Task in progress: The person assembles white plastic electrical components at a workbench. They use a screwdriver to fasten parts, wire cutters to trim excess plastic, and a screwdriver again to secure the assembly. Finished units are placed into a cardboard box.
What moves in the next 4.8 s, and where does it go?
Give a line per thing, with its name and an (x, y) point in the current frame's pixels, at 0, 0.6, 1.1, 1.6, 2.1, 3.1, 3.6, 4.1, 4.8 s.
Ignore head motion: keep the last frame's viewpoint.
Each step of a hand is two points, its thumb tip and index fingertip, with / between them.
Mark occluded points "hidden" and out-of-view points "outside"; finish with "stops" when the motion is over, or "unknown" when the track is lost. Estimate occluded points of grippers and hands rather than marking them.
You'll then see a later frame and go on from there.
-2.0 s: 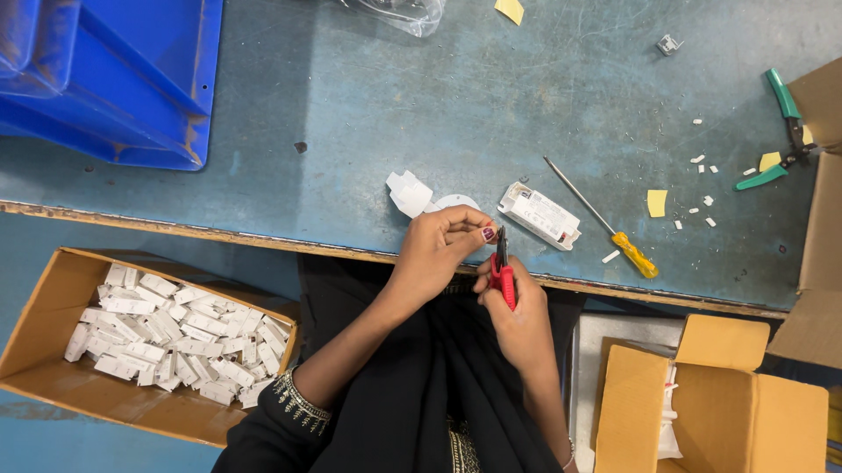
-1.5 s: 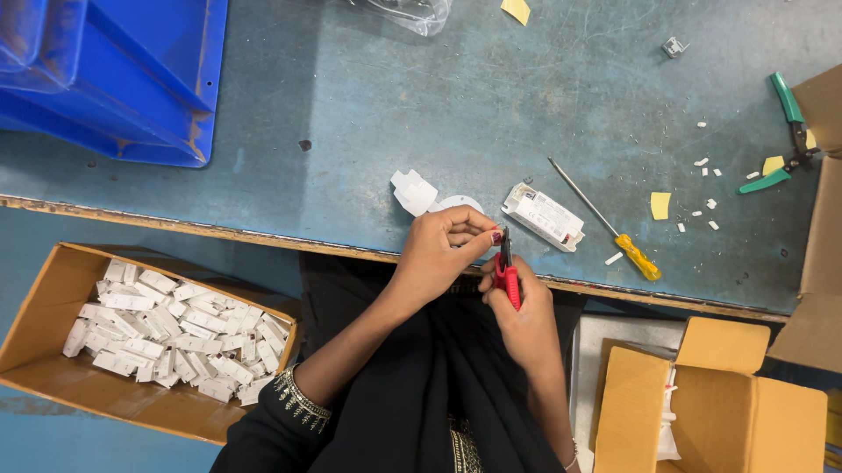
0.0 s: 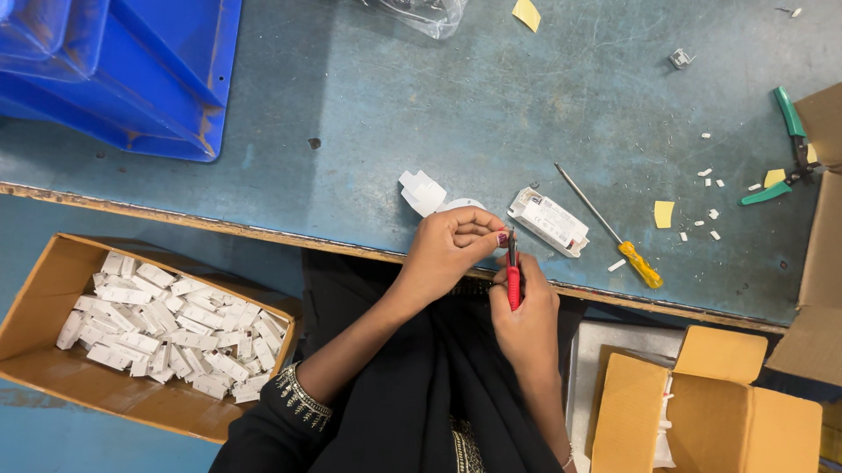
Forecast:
right hand: (500, 282)/(504, 261) (504, 283)/(517, 252) (506, 280)/(519, 255) (504, 279)/(515, 259) (506, 278)/(515, 262) (489, 286)/(483, 268) stops

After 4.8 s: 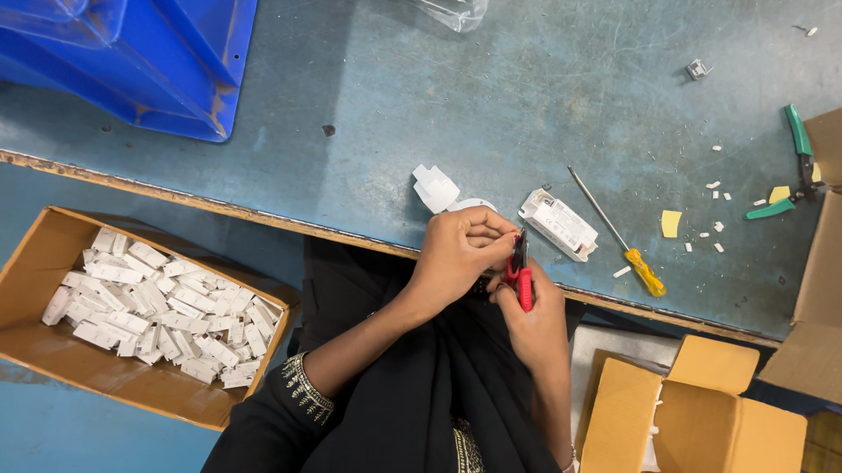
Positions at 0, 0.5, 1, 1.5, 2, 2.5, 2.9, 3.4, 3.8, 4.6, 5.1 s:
red-handled wire cutters: (520, 269) (519, 269) (519, 269) (519, 269) (519, 270) (520, 270) (520, 270) (548, 260) (553, 250) (529, 271) (502, 272)
left hand: (512, 237)/(514, 236) (512, 237)/(514, 233) (510, 238)/(513, 233) (510, 238)/(514, 234) (508, 238)/(511, 233) (509, 244)/(512, 233) (506, 238)/(509, 237) (498, 232)/(498, 233) (499, 253)/(504, 242) (495, 245)/(499, 239) (496, 243)/(500, 241)
right hand: (502, 286)/(498, 271) (501, 286)/(494, 269) (503, 286)/(495, 282) (501, 285)/(493, 278) (502, 277)/(499, 281) (503, 274)/(499, 286) (506, 276)/(497, 283) (516, 261)/(512, 250) (515, 253)/(515, 246) (512, 276)/(500, 266) (483, 281)/(477, 272)

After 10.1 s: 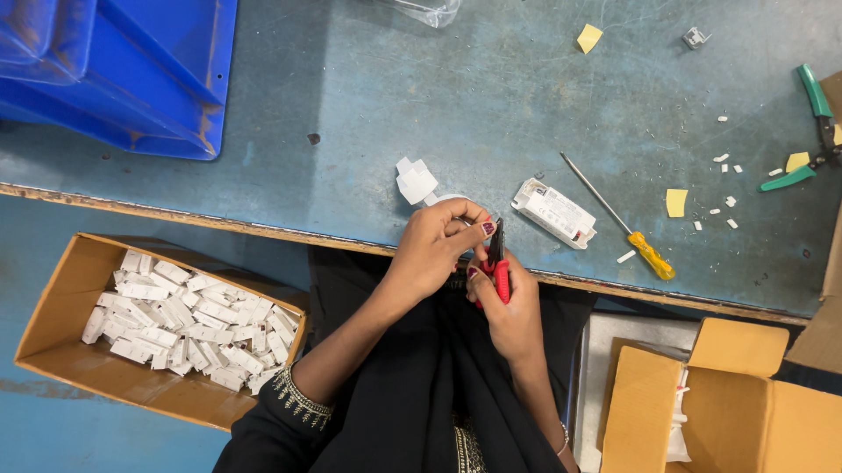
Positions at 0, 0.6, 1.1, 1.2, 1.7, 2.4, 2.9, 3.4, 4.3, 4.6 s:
red-handled wire cutters: (497, 263) (497, 264) (498, 261) (497, 263) (501, 264) (503, 264) (503, 265) (502, 265) (503, 264) (634, 228)
left hand: (485, 228)/(488, 229) (486, 227)/(490, 231) (487, 228)/(490, 231) (488, 229)/(490, 232) (491, 229)/(492, 231) (495, 231)/(498, 231) (495, 230)/(496, 233) (494, 232)/(494, 234) (497, 230)/(499, 232) (503, 216)/(504, 215)
right hand: (475, 273)/(473, 258) (472, 273)/(472, 256) (475, 272)/(478, 263) (475, 272)/(479, 263) (476, 275)/(475, 258) (477, 277)/(474, 256) (479, 276)/(477, 264) (480, 278)/(478, 266) (481, 276)/(478, 264) (620, 231)/(628, 217)

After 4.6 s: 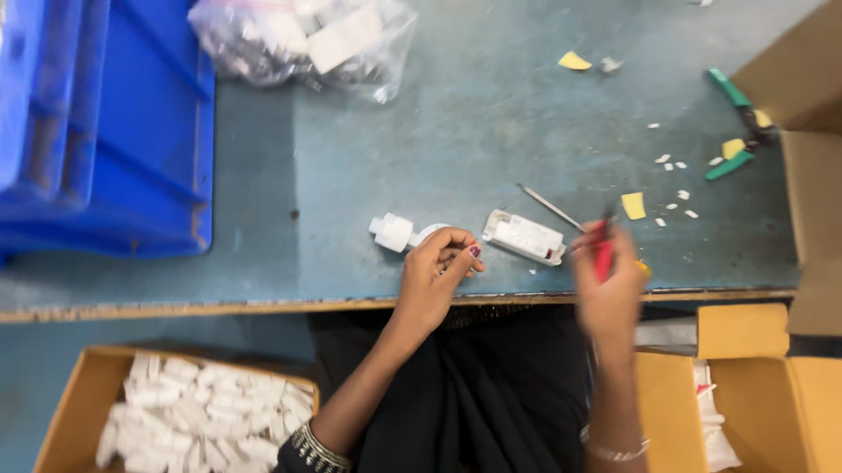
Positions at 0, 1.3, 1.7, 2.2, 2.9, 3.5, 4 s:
red-handled wire cutters: (600, 246) (693, 216) stops
white plastic fixture with round base and wires: (416, 238) (401, 233) (397, 229) (409, 232) (412, 226) (416, 218) (420, 224)
white rectangular LED driver: (524, 236) (524, 236) (524, 236) (524, 236) (527, 251) (519, 268) (519, 268)
yellow-handled screwdriver: (587, 231) (587, 231) (587, 231) (587, 231) (587, 231) (594, 245) (630, 242)
left hand: (475, 249)/(477, 249) (465, 255)/(456, 248) (461, 251)/(459, 246) (469, 264)/(470, 252) (469, 256)/(469, 247) (467, 249)/(472, 244) (474, 257)/(479, 247)
right hand: (584, 248)/(589, 236) (482, 255)/(481, 249) (480, 255)/(479, 250) (486, 254)/(488, 252) (522, 260)/(534, 243) (595, 258)/(602, 233) (657, 254)/(673, 241)

